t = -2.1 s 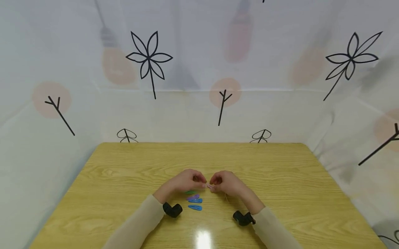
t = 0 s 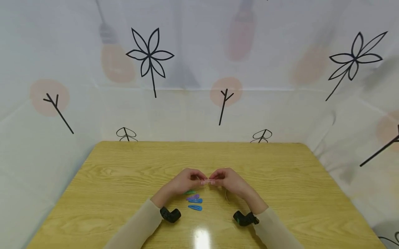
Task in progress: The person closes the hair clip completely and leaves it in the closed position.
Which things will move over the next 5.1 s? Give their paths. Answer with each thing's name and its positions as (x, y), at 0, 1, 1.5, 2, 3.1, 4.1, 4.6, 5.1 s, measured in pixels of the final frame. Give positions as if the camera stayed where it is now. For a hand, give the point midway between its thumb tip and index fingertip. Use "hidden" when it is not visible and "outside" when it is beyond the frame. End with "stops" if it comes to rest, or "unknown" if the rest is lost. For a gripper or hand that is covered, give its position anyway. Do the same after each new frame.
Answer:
pink snap hair clip: (208, 181) (207, 179) (206, 181) (203, 186) (203, 189) (204, 190) (204, 190) hidden
left hand: (212, 182) (209, 179) (208, 181) (206, 187) (207, 189) (207, 186) (211, 185) (220, 192)
right hand: (216, 181) (216, 181) (215, 182) (212, 186) (211, 190) (214, 185) (225, 182) (230, 192)

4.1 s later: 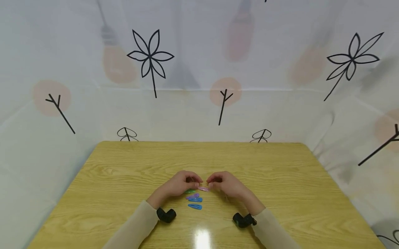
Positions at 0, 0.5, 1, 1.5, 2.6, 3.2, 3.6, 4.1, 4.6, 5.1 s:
yellow snap hair clip: (226, 196) (226, 196) (226, 196) (223, 196) (214, 186) (213, 186) (212, 186) (211, 189) (210, 189) (212, 192)
left hand: (206, 185) (211, 184) (219, 191) (223, 196) (216, 189) (215, 188) (215, 188) (214, 191) (214, 191) (215, 194)
right hand: (213, 185) (224, 181) (230, 192) (229, 197) (223, 187) (222, 187) (220, 186) (220, 190) stops

